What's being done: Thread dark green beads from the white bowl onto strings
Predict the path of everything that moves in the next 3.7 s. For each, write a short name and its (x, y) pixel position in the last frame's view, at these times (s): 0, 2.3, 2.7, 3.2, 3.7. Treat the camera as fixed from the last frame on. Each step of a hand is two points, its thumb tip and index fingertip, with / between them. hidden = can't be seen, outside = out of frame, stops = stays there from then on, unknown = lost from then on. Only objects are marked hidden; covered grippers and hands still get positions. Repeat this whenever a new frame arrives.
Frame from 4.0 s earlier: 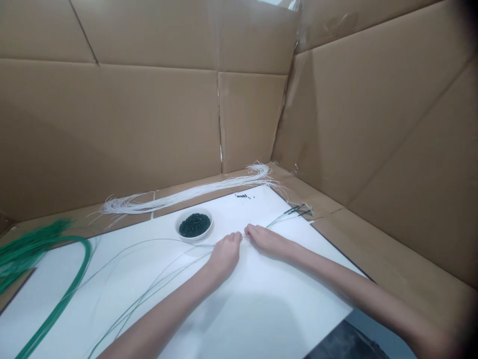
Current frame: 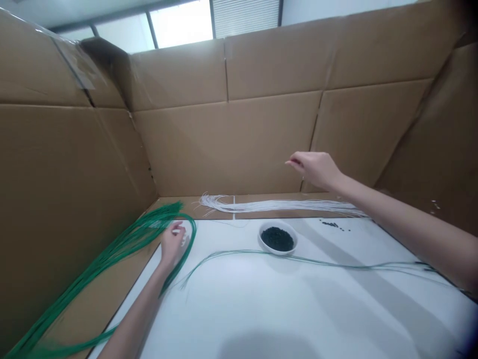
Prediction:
single green string: (246, 177) (320, 303) stops
left hand: (186, 227)/(185, 222) (212, 239)/(191, 220) (217, 212)/(218, 205) (217, 206)/(218, 205) (220, 209)/(221, 210)
right hand: (289, 164)/(293, 164) (284, 201)/(279, 198) (274, 209)/(274, 211) (277, 206)/(276, 206) (278, 205)/(277, 205)

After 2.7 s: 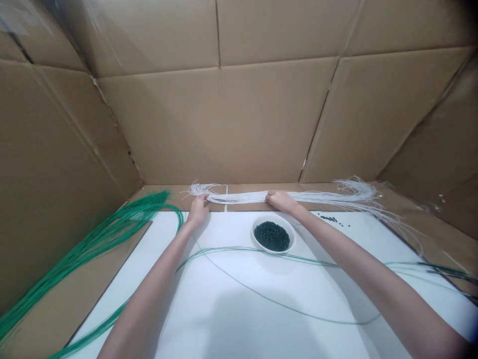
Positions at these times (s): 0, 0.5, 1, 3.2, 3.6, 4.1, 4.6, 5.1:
single white string: hidden hidden hidden hidden hidden (154, 212) (176, 204) (180, 202)
right hand: (270, 201)/(269, 203) (272, 198)/(271, 198) (274, 197)/(272, 197) (222, 203)/(223, 197) (281, 198)/(275, 196) (306, 240)/(302, 241) (317, 215)/(312, 214) (301, 210)/(301, 199)

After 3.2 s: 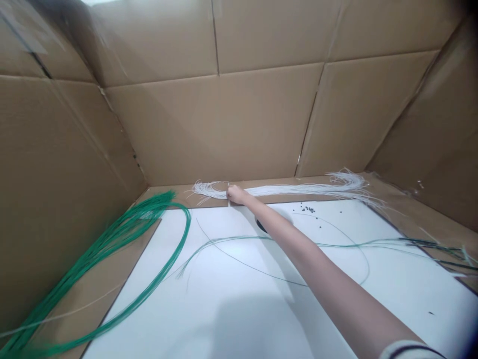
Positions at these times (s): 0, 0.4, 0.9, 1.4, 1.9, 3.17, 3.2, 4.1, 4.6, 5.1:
single white string: hidden hidden (168, 206) (186, 199) (189, 198) (186, 198) (186, 198) (180, 198) (176, 199) (170, 205)
right hand: (225, 198)/(225, 194) (279, 190)/(273, 189) (303, 226)/(299, 228) (311, 204)/(307, 204) (298, 201)/(297, 191) (327, 206)/(321, 204) (327, 208)/(321, 206) (344, 213)/(338, 213) (325, 205)/(319, 201) (283, 200)/(281, 201)

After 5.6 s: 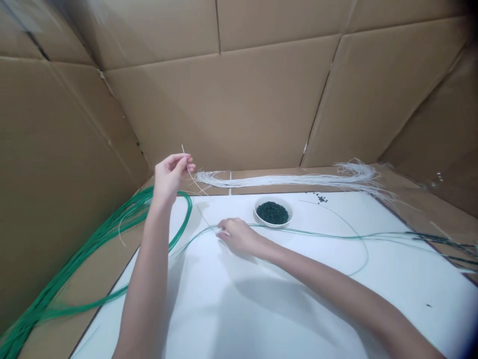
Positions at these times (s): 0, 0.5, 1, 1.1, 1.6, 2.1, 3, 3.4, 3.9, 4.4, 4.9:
single green string: (329, 279) (345, 289) (336, 299) (335, 299) (337, 294) (331, 303) (336, 315) outside (344, 355) (353, 356) (190, 292)
single white string: (146, 201) (142, 200) (147, 199) (149, 198) (153, 199) (158, 197) (159, 199) (160, 200) (159, 203) (158, 205) (232, 201)
left hand: (190, 158)/(191, 156) (192, 168)/(192, 164) (260, 187)/(259, 186) (261, 188)/(261, 189) (259, 186)/(256, 187) (259, 190)/(255, 193) (265, 193)/(261, 194) (278, 201)/(281, 199) (281, 206)/(284, 202) (280, 205)/(286, 202) (227, 206)/(222, 214)
right hand: (219, 231)/(219, 228) (212, 221)/(210, 223) (263, 197)/(264, 201) (264, 198)/(265, 202) (273, 193)/(270, 192) (303, 202)/(291, 198) (312, 195)/(305, 194) (287, 198)/(283, 199) (283, 196)/(279, 192) (277, 199)/(276, 195) (367, 157)/(378, 147)

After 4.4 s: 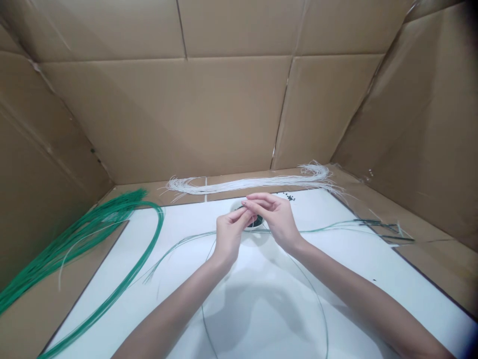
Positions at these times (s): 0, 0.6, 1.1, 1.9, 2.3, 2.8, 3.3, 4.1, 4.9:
single green string: (326, 349) (164, 322) (148, 291) (129, 253) (135, 247) stops
single white string: (112, 224) (205, 210) (86, 249) (65, 254) (69, 254) stops
left hand: (252, 210)/(258, 206) (198, 216)/(194, 226) (145, 221)/(147, 202) (233, 211)/(235, 217) (233, 212)/(235, 217) (236, 210)/(239, 216) (241, 213)/(245, 218) (239, 209)/(243, 211) (242, 211)/(246, 213)
right hand: (249, 204)/(248, 200) (318, 160)/(326, 152) (272, 187)/(273, 181) (247, 206)/(242, 206) (250, 222)/(246, 225) (247, 206)/(242, 208) (248, 208)/(249, 211) (251, 206)/(244, 205) (250, 206)/(245, 206)

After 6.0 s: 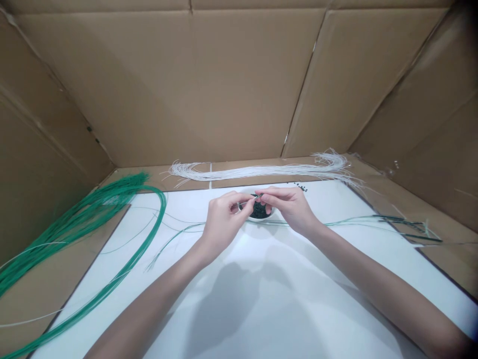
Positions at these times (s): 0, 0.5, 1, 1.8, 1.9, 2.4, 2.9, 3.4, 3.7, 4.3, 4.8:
left hand: (251, 202)/(256, 206) (251, 203)/(258, 206) (254, 205)/(260, 208) (255, 206)/(261, 209) (255, 206)/(261, 208) (254, 208)/(260, 209) (248, 204)/(254, 206) (251, 205)/(259, 202) (250, 203)/(251, 205) (249, 201)/(251, 205) (242, 199)/(244, 202)
right hand: (263, 198)/(256, 195) (262, 200)/(256, 198) (264, 203)/(261, 201) (264, 204)/(260, 201) (264, 204)/(259, 200) (262, 205)/(261, 203) (262, 204)/(262, 205) (262, 204)/(255, 204) (262, 200)/(258, 203) (264, 198)/(258, 199) (264, 211)/(262, 216)

